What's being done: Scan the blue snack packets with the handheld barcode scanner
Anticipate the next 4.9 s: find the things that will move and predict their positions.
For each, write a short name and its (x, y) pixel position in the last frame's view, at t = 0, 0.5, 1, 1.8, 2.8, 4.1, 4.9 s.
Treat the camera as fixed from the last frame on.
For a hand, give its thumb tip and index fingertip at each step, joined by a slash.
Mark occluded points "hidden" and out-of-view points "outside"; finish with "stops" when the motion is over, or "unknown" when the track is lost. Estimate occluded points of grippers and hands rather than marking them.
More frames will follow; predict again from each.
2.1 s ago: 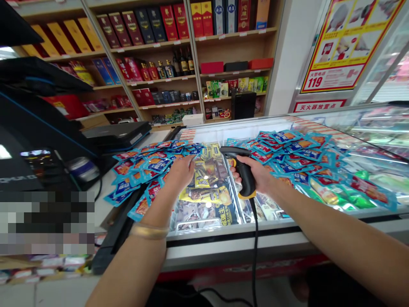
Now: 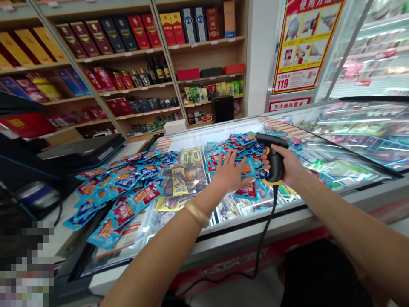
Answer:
black and yellow barcode scanner: (275, 159) (262, 158) (199, 174) (204, 176) (206, 174) (205, 180) (209, 172)
blue snack packet with red label: (123, 213) (123, 213) (124, 211) (149, 197) hidden hidden hidden
blue snack packet with red label: (146, 195) (146, 195) (152, 196) (172, 186) (185, 175) hidden hidden
left hand: (253, 176)/(245, 157) (214, 173)/(210, 152) (142, 209)/(129, 185) (164, 196)/(152, 178) (185, 182)/(177, 161) (167, 157)/(171, 164) (173, 160)/(176, 157)
right hand: (268, 146)/(268, 151) (254, 145)/(254, 150) (188, 162)/(190, 169) (195, 165)/(196, 170) (198, 161)/(197, 167) (193, 168)/(193, 175) (199, 158)/(200, 165)

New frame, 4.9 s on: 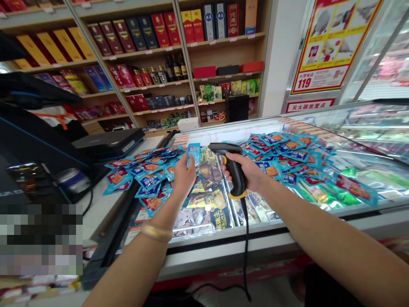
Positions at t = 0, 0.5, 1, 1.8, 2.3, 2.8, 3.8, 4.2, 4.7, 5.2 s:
black and yellow barcode scanner: (235, 170) (305, 158) (295, 156) (234, 173) (234, 173) (234, 174) (280, 154) (303, 160) (261, 158) (235, 175)
blue snack packet: (194, 155) (273, 158) (276, 166) (276, 166) (276, 166) (276, 166) hidden hidden hidden hidden
blue snack packet: hidden hidden hidden hidden (181, 158) (197, 160) (250, 149) (283, 163) (280, 163) (276, 164)
left hand: (195, 155)/(197, 152) (277, 167)/(272, 151) (247, 162)/(243, 144) (196, 174)/(188, 158) (172, 152)/(182, 150) (199, 162)/(192, 162) (244, 159)/(251, 150) (282, 176)/(277, 157) (203, 163)/(193, 145) (185, 177)/(180, 160)
right hand: (224, 154)/(225, 162) (297, 144)/(296, 150) (288, 141)/(287, 146) (224, 160)/(224, 166) (223, 159)/(223, 166) (223, 160)/(222, 167) (273, 138)/(272, 144) (296, 145)/(295, 150) (252, 143)/(253, 149) (224, 161)/(224, 167)

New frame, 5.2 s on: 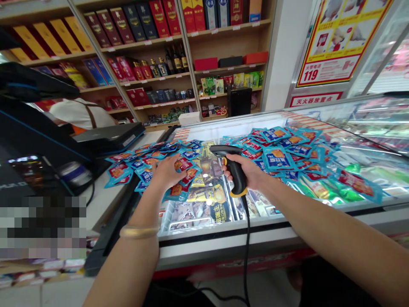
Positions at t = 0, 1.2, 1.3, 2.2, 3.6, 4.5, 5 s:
black and yellow barcode scanner: (235, 171) (234, 176) (234, 176) (291, 144) (232, 170) (233, 170) (231, 176)
blue snack packet: (182, 165) (185, 153) (185, 153) (250, 134) (278, 154) stops
left hand: (185, 172)/(181, 155) (176, 150)/(188, 148) (176, 150)/(188, 147) (250, 139)/(253, 130) (194, 164)/(189, 156) (187, 151)/(200, 151) (184, 151)/(193, 149)
right hand: (224, 156)/(225, 163) (219, 160)/(219, 170) (219, 161)/(219, 170) (283, 127)/(280, 133) (222, 157)/(222, 164) (223, 157)/(221, 164) (217, 161)/(217, 169)

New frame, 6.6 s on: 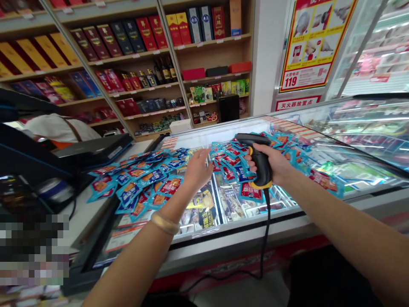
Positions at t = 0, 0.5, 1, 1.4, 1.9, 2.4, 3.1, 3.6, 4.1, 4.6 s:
black and yellow barcode scanner: (260, 160) (217, 175) (220, 176) (219, 177) (219, 178) (220, 172) (302, 154) (243, 159) (218, 176) (217, 178)
blue snack packet: hidden (177, 182) (175, 164) (184, 171) (188, 171) (185, 164) (256, 147) hidden hidden hidden
left hand: (213, 163)/(213, 150) (183, 191)/(182, 173) (182, 167)/(181, 160) (188, 174)/(189, 166) (192, 173)/(192, 168) (190, 166)/(191, 158) (269, 156)/(264, 146) (192, 159)/(187, 147) (178, 174)/(172, 164) (184, 172)/(182, 160)
right hand: (251, 145)/(250, 151) (205, 163)/(206, 168) (209, 164)/(209, 169) (207, 164)/(206, 170) (205, 165)/(206, 173) (211, 157)/(210, 165) (297, 138)/(294, 144) (234, 144)/(232, 151) (207, 163)/(207, 168) (206, 166)/(206, 172)

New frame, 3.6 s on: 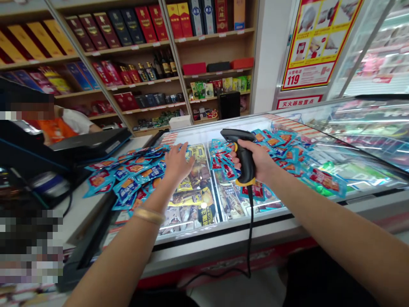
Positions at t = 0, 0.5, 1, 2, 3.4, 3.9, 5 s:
black and yellow barcode scanner: (245, 157) (219, 173) (218, 175) (219, 178) (296, 151) (229, 162) (216, 175)
blue snack packet: hidden hidden (182, 161) (179, 156) (260, 139) stops
left hand: (192, 156)/(188, 144) (177, 170)/(172, 160) (184, 169)/(181, 156) (173, 156)/(178, 161) (263, 154)/(262, 144) (182, 163)/(176, 151) (194, 174)/(191, 173)
right hand: (236, 141)/(235, 148) (208, 159)/(208, 165) (207, 163)/(207, 169) (207, 165)/(206, 172) (289, 137)/(286, 141) (220, 147)/(219, 153) (205, 161)/(205, 168)

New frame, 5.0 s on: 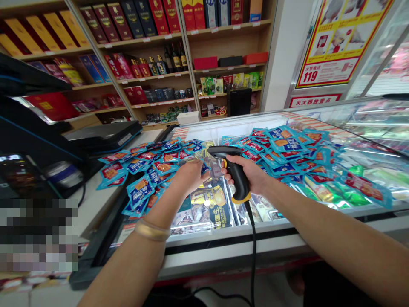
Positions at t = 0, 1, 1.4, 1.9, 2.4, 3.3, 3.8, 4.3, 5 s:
black and yellow barcode scanner: (236, 173) (238, 172) (238, 169) (238, 167) (301, 150) (264, 159) (238, 170) (241, 170) (237, 179)
blue snack packet: (201, 167) (198, 151) (204, 152) (204, 150) (266, 135) (285, 141) stops
blue snack packet: hidden (196, 181) (196, 181) (196, 181) (196, 181) (196, 181) (198, 176) (194, 157) (195, 160)
left hand: (208, 171)/(204, 170) (194, 151)/(189, 163) (199, 155)/(190, 167) (200, 155)/(196, 166) (261, 140)/(270, 134) (212, 155)/(208, 145) (202, 190)/(197, 172) (190, 149)/(196, 151) (192, 156)/(192, 153)
right hand: (224, 157)/(224, 165) (226, 157)/(225, 164) (228, 153)/(227, 160) (229, 152)/(229, 159) (294, 131)/(292, 138) (256, 140)/(256, 148) (227, 156)/(227, 161) (230, 154)/(230, 161) (222, 164)/(222, 173)

